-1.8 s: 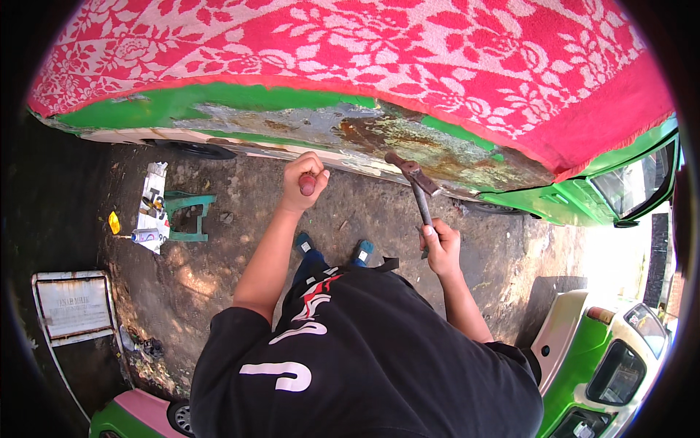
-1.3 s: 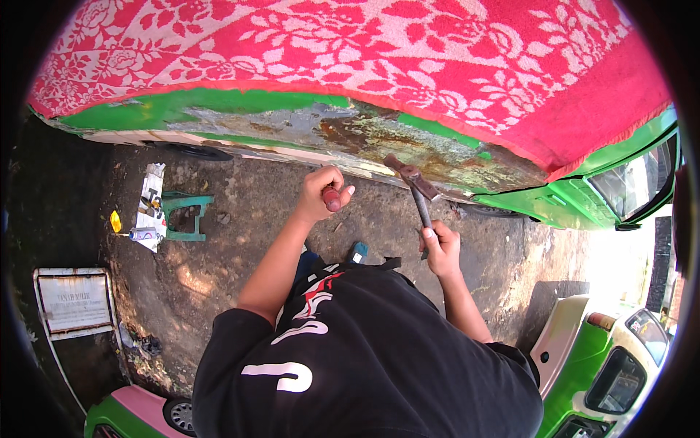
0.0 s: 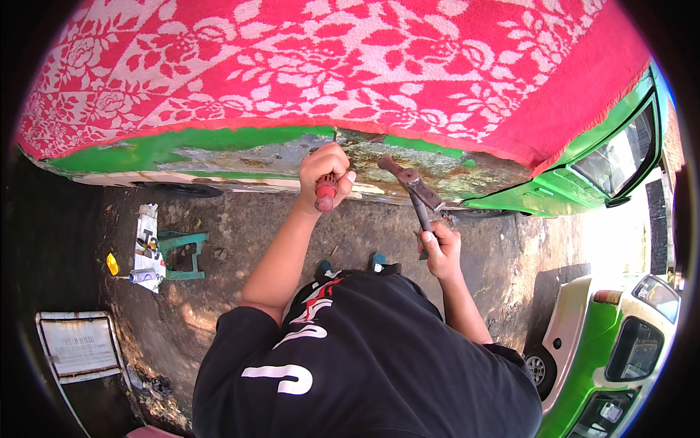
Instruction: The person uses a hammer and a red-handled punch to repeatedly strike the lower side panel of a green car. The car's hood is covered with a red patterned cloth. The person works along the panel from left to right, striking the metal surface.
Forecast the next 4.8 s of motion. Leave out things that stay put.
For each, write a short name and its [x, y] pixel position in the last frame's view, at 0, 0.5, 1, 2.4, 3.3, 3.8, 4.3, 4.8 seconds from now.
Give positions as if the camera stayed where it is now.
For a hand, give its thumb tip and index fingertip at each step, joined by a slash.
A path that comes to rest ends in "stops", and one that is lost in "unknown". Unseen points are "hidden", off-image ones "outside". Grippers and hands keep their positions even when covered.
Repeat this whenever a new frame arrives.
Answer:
metal hammer: [417, 199] [421, 194] [388, 214] [386, 272] [359, 222] [368, 212] [367, 223] [416, 184]
red-handled punch: [326, 191] [335, 183] [340, 172] [324, 185] [307, 181] [309, 179] [308, 173] [303, 180]
left hand: [355, 173]/[335, 178] [361, 165]/[340, 172] [365, 154]/[343, 162] [353, 172]/[333, 177] [342, 164]/[323, 170] [346, 158]/[326, 166] [342, 154]/[324, 163] [337, 166]/[317, 168]
right hand: [420, 232]/[419, 235] [431, 227]/[431, 227] [425, 248]/[432, 235] [408, 269]/[413, 255] [396, 257]/[405, 249] [401, 249]/[410, 240] [404, 250]/[411, 237] [432, 229]/[433, 224]

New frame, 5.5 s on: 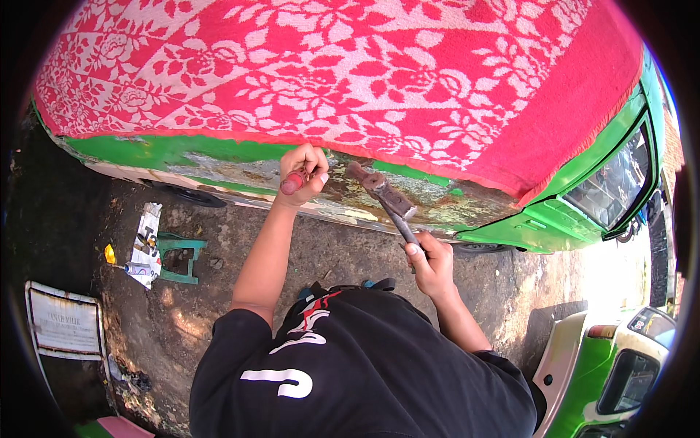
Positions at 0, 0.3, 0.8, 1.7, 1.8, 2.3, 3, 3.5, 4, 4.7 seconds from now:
metal hammer: [389, 206] [394, 200] [386, 200] [362, 214] [337, 270] [349, 229] [400, 209] [351, 183] [381, 171] [414, 172]
red-handled punch: [293, 182] [279, 169] [291, 169] [298, 172] [300, 171] [285, 173] [296, 174] [309, 158] [311, 157] [301, 160]
left hand: [326, 175]/[305, 171] [313, 167]/[296, 168] [320, 172]/[302, 167] [331, 168]/[310, 168] [331, 169]/[309, 169] [318, 170]/[301, 169] [329, 169]/[310, 169] [340, 155]/[325, 162] [336, 153]/[322, 161] [327, 154]/[315, 161]
right hand: [403, 246]/[405, 244] [404, 243]/[405, 242] [398, 242]/[401, 241] [384, 249]/[392, 242] [367, 263]/[381, 249] [376, 260]/[386, 250] [406, 248]/[410, 246] [383, 229]/[393, 225] [401, 222]/[405, 223] [423, 222]/[419, 233]

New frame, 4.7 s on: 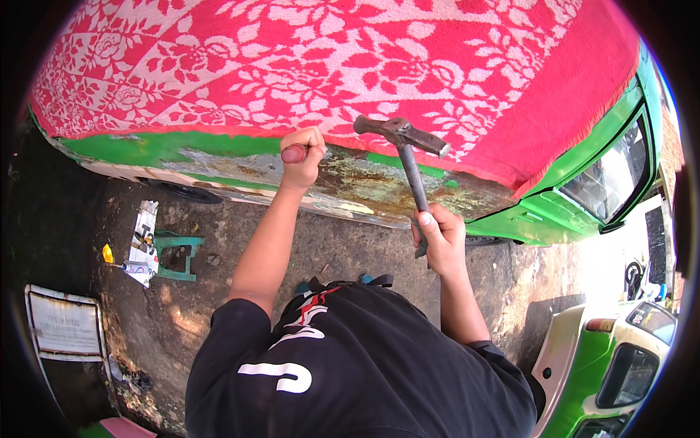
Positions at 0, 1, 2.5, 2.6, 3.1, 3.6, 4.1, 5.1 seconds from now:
metal hammer: [408, 163] [402, 163] [342, 166] [357, 166] [360, 165] [368, 164] [398, 164] [401, 168]
red-handled punch: [294, 153] [287, 148] [306, 147] [307, 149] [295, 144] [310, 147] [294, 152] [280, 164]
left hand: [320, 146]/[309, 154] [315, 140]/[303, 151] [332, 142]/[320, 151] [329, 142]/[321, 149] [327, 138]/[321, 147] [334, 139]/[321, 149] [322, 143]/[310, 153] [308, 152]/[299, 160]
right hand: [417, 213]/[413, 224] [413, 211]/[411, 224] [380, 206]/[389, 204] [385, 208]/[390, 206] [390, 208]/[397, 208] [393, 212]/[397, 210] [405, 212]/[402, 223] [410, 214]/[405, 227]

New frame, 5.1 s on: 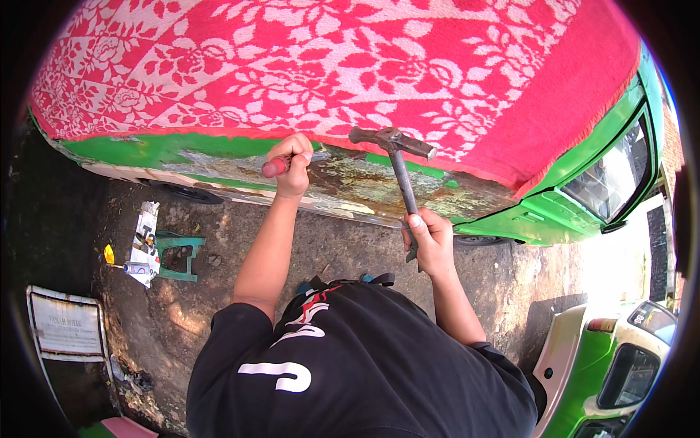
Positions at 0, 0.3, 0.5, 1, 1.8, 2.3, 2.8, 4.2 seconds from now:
metal hammer: [399, 169] [397, 167] [393, 168] [343, 195] [341, 183] [360, 154] [390, 160] [398, 126]
red-handled punch: [278, 165] [278, 166] [286, 164] [287, 158] [290, 144] [276, 141] [261, 132] [322, 112]
left hand: [306, 153]/[297, 162] [308, 153]/[298, 162] [316, 155]/[302, 161] [324, 151]/[308, 157] [327, 140]/[309, 151] [307, 132]/[297, 146] [289, 128]/[281, 120] [336, 124]/[332, 125]
right hand: [409, 215]/[404, 229] [406, 214]/[402, 227] [404, 214]/[399, 226] [372, 235]/[375, 228] [371, 220]/[380, 215] [380, 201]/[383, 209] [402, 209]/[400, 222] [406, 189]/[402, 201]

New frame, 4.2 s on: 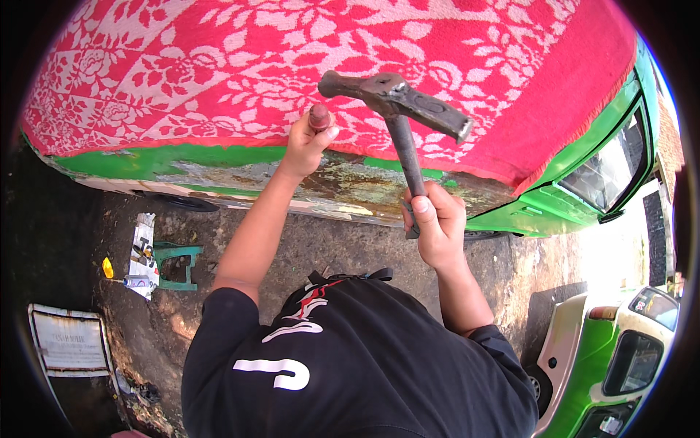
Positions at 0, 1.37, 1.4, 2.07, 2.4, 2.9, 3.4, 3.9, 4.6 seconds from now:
metal hammer: [399, 131] [398, 149] [395, 147] [399, 130] [435, 132] [424, 149] [420, 159] [405, 159] [364, 140]
red-handled punch: [318, 117] [314, 128] [314, 128] [321, 123] [305, 120] [299, 130] [291, 130] [290, 120] [327, 131]
left hand: [334, 130]/[329, 130] [329, 137]/[322, 139] [329, 138]/[323, 140] [337, 135]/[330, 135] [323, 131]/[318, 131] [320, 139]/[312, 138] [311, 138]/[308, 138] [309, 128]/[307, 129] [340, 144]/[343, 134]
right hand: [410, 196]/[406, 208] [429, 202]/[424, 214] [427, 202]/[424, 214] [418, 193]/[417, 203] [441, 192]/[430, 210] [441, 202]/[435, 220] [442, 210]/[435, 221] [430, 210]/[422, 222] [397, 199]/[402, 206]

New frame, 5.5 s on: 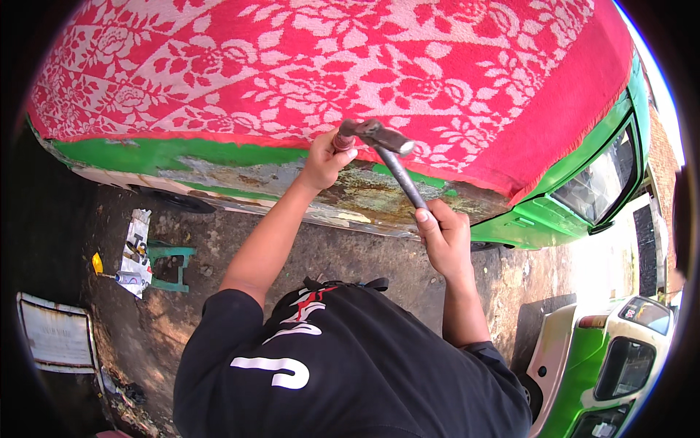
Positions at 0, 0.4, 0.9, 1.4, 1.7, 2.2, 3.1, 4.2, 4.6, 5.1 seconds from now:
metal hammer: [390, 161] [440, 148] [424, 150] [423, 149] [409, 148] [417, 148] [437, 141] [429, 147] [395, 146] [413, 146]
red-handled punch: [343, 140] [302, 152] [305, 141] [312, 143] [326, 138] [349, 131] [326, 137] [333, 142] [335, 126] [335, 140]
left hand: [350, 151]/[347, 150] [320, 160]/[316, 159] [325, 149]/[320, 147] [330, 152]/[325, 150] [340, 148]/[335, 149] [360, 142]/[354, 144] [342, 147]/[335, 145] [348, 152]/[340, 150] [342, 147]/[342, 145] [336, 156]/[336, 150]
right hand: [417, 211]/[418, 217] [442, 202]/[432, 213] [433, 201]/[425, 210] [432, 199]/[424, 209] [425, 198]/[418, 205] [432, 199]/[426, 206] [447, 196]/[437, 211] [442, 200]/[432, 212] [430, 199]/[431, 214] [436, 198]/[433, 216]

